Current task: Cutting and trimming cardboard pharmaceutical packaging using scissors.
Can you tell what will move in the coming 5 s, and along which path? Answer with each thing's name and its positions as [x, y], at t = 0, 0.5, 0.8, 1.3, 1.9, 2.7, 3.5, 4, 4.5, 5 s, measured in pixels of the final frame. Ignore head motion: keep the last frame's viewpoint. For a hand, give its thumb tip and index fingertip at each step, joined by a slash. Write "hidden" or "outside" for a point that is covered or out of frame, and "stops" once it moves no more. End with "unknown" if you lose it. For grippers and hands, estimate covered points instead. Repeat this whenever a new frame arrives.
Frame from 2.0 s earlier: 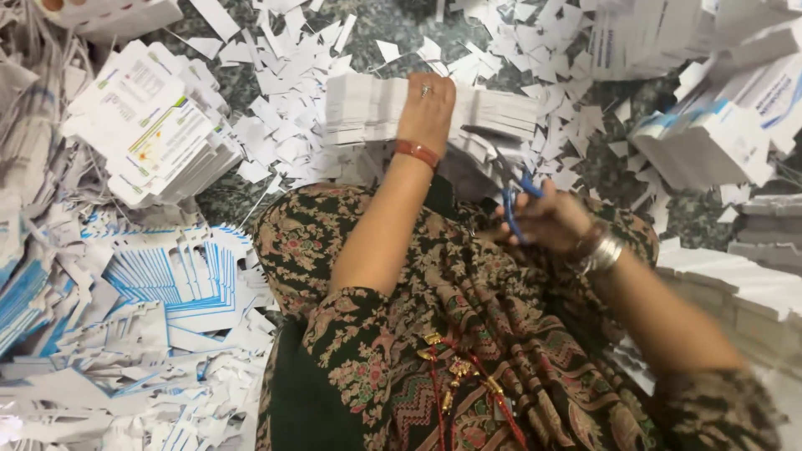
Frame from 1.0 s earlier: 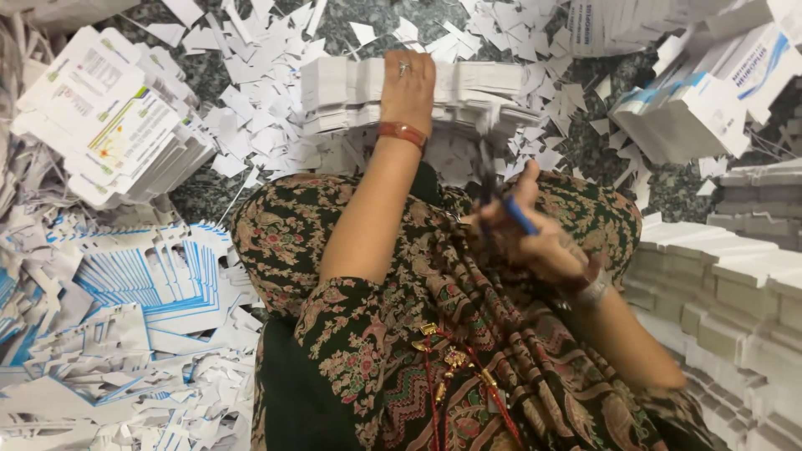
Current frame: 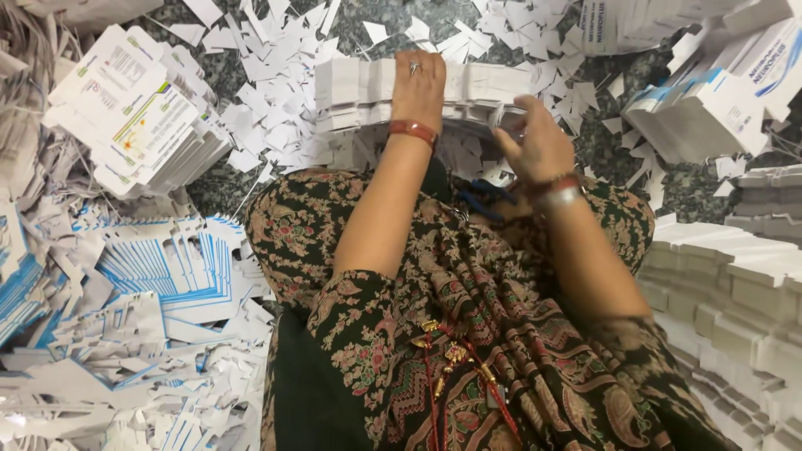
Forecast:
blue-handled scissors: [479, 197] [479, 197] [479, 197] [479, 197] [479, 197] [479, 197] [479, 197] [469, 203] [506, 208] [674, 114]
thick stack of white carton blanks: [424, 95] [427, 89] [426, 87] [430, 79] [429, 80] [432, 84] [439, 84] [429, 95] stops
left hand: [431, 86]/[428, 53] [431, 77]/[428, 39] [432, 77]/[428, 36] [431, 81]/[431, 35] [431, 76]/[429, 31] [430, 105]/[440, 31] [433, 97]/[438, 40] [434, 89]/[436, 47] [436, 86]/[436, 52] [430, 96]/[430, 56]
right hand: [492, 146]/[504, 124] [490, 151]/[495, 138] [488, 116]/[500, 119] [492, 150]/[490, 154] [484, 142]/[527, 63] [506, 123]/[535, 71] [511, 135]/[533, 88] [465, 209]/[486, 200] [520, 229]/[519, 219] [630, 205]/[648, 123]

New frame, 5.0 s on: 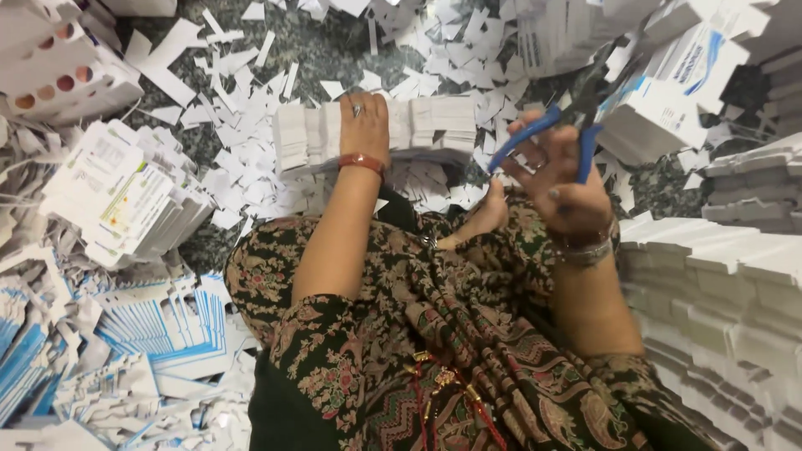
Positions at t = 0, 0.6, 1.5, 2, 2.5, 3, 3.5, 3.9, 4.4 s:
blue-handled scissors: [574, 113] [465, 137] [459, 200] [485, 166] [471, 155] [474, 163] [452, 181] [449, 201] [448, 195]
right hand: [551, 199]/[545, 124] [490, 161]/[484, 144] [458, 225]/[444, 207] [487, 206]/[472, 167] [483, 183]/[482, 166] [490, 192]/[486, 174] [460, 206]/[452, 194] [448, 226]/[450, 229] [452, 164]/[463, 125]

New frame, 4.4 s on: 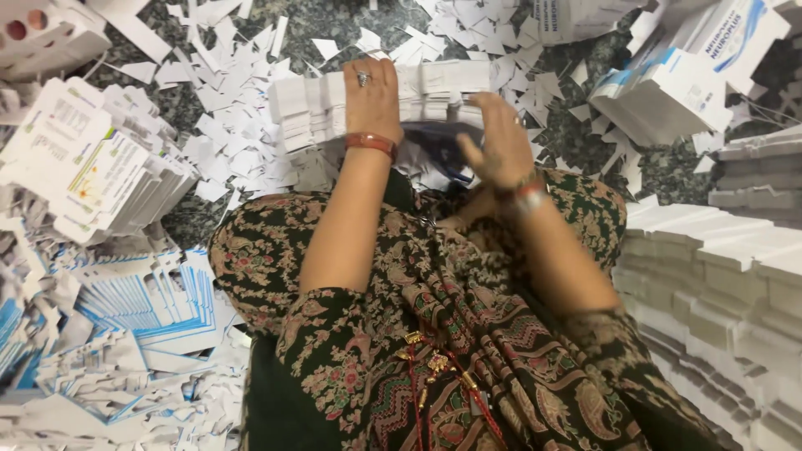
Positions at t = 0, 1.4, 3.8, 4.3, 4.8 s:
thick stack of white carton blanks: [381, 103] [377, 112] hidden [399, 142] [399, 125]
heap of white cardboard scraps: [28, 313] [28, 313] outside outside outside
left hand: [383, 107]/[375, 60] [382, 117]/[375, 69] [69, 279]/[16, 283] [120, 397]/[74, 385] outside
right hand: [459, 147]/[473, 103] [450, 116]/[449, 117] unknown

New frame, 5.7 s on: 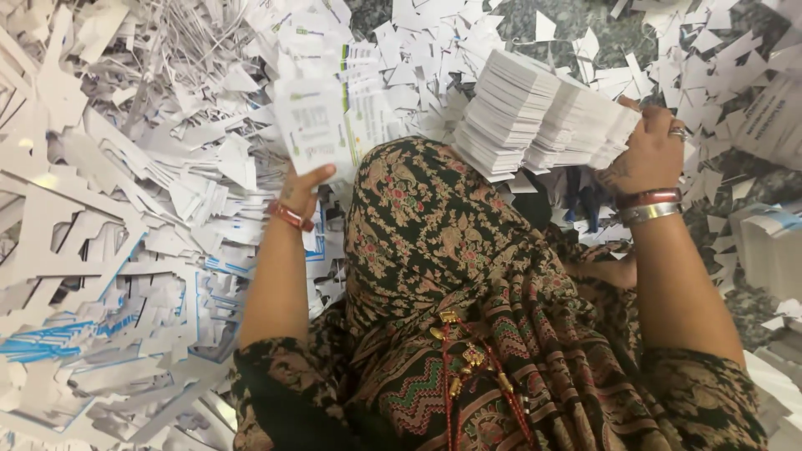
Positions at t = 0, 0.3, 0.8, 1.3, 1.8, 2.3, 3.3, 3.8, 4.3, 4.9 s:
thick stack of white carton blanks: [545, 119] [546, 113] [585, 57] [583, 61] [535, 97] [490, 124] [556, 89] [543, 102] [556, 114] [545, 93]
bunch of green-and-yellow printed cartons: [328, 123] [327, 139] [211, 177] [243, 174] [313, 35] hidden hidden hidden hidden hidden
bunch of green-and-yellow printed cartons: [345, 60] [345, 60] [345, 60] [345, 60] [345, 60] [345, 60] [345, 60] [345, 60] [389, 99] [403, 52]
bunch of green-and-yellow printed cartons: [301, 38] [301, 38] [301, 38] [301, 38] [301, 38] [301, 38] [301, 38] [281, 28] [305, 3] [305, 3]
left hand: [332, 170]/[312, 137] [341, 179]/[334, 166] [211, 233]/[206, 189] [256, 234]/[244, 203] [256, 42]/[270, 49] [335, 61]/[329, 62] [321, 118]/[243, 59] [306, 50]/[253, 1] [369, 132]/[342, 81] [377, 85]/[371, 36]
right hand: [601, 145]/[624, 113] [594, 148]/[622, 103] [623, 135]/[668, 94] [621, 138]/[668, 100] [579, 140]/[608, 101] [554, 142]/[571, 109] [589, 161]/[625, 124] [587, 147]/[605, 126] [586, 146]/[616, 117] [584, 143]/[625, 107]

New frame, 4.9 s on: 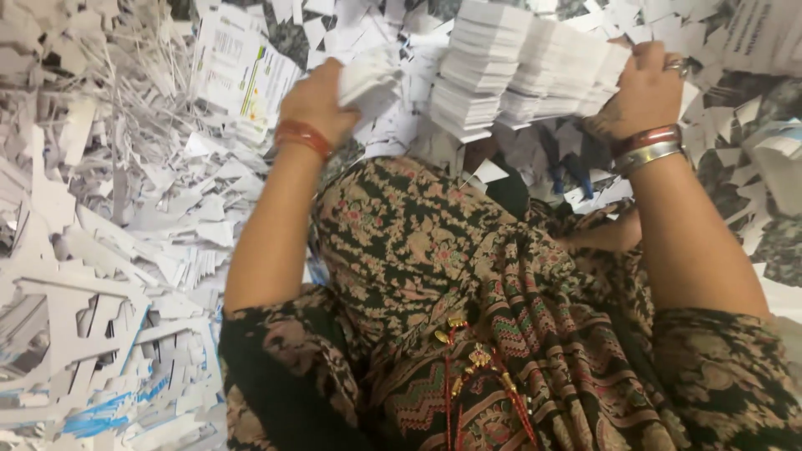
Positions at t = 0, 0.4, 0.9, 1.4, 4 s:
thick stack of white carton blanks: [526, 69] [505, 99] [509, 104] [545, 94] [547, 102]
bunch of green-and-yellow printed cartons: [366, 78] [307, 20] hidden hidden hidden
bunch of green-and-yellow printed cartons: [241, 69] [241, 69] [241, 69] [247, 127] hidden
left hand: [352, 114]/[333, 70] [289, 53]/[250, 19] [256, 77]/[223, 70] [246, 125]/[216, 111] unknown
right hand: [582, 109]/[617, 61] [561, 117]/[589, 74] [581, 121]/[593, 84] [591, 132]/[617, 95] [596, 141]/[615, 103]

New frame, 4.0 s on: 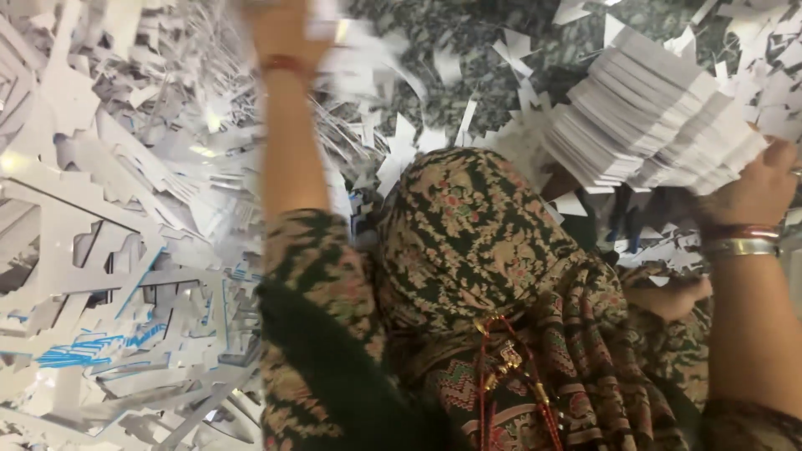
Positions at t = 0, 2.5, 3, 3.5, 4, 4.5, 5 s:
thick stack of white carton blanks: [652, 115] hidden [644, 30] [670, 18] [699, 50] [698, 68] [694, 59]
heap of white cardboard scraps: [107, 257] [86, 236] [157, 288] hidden hidden hidden hidden

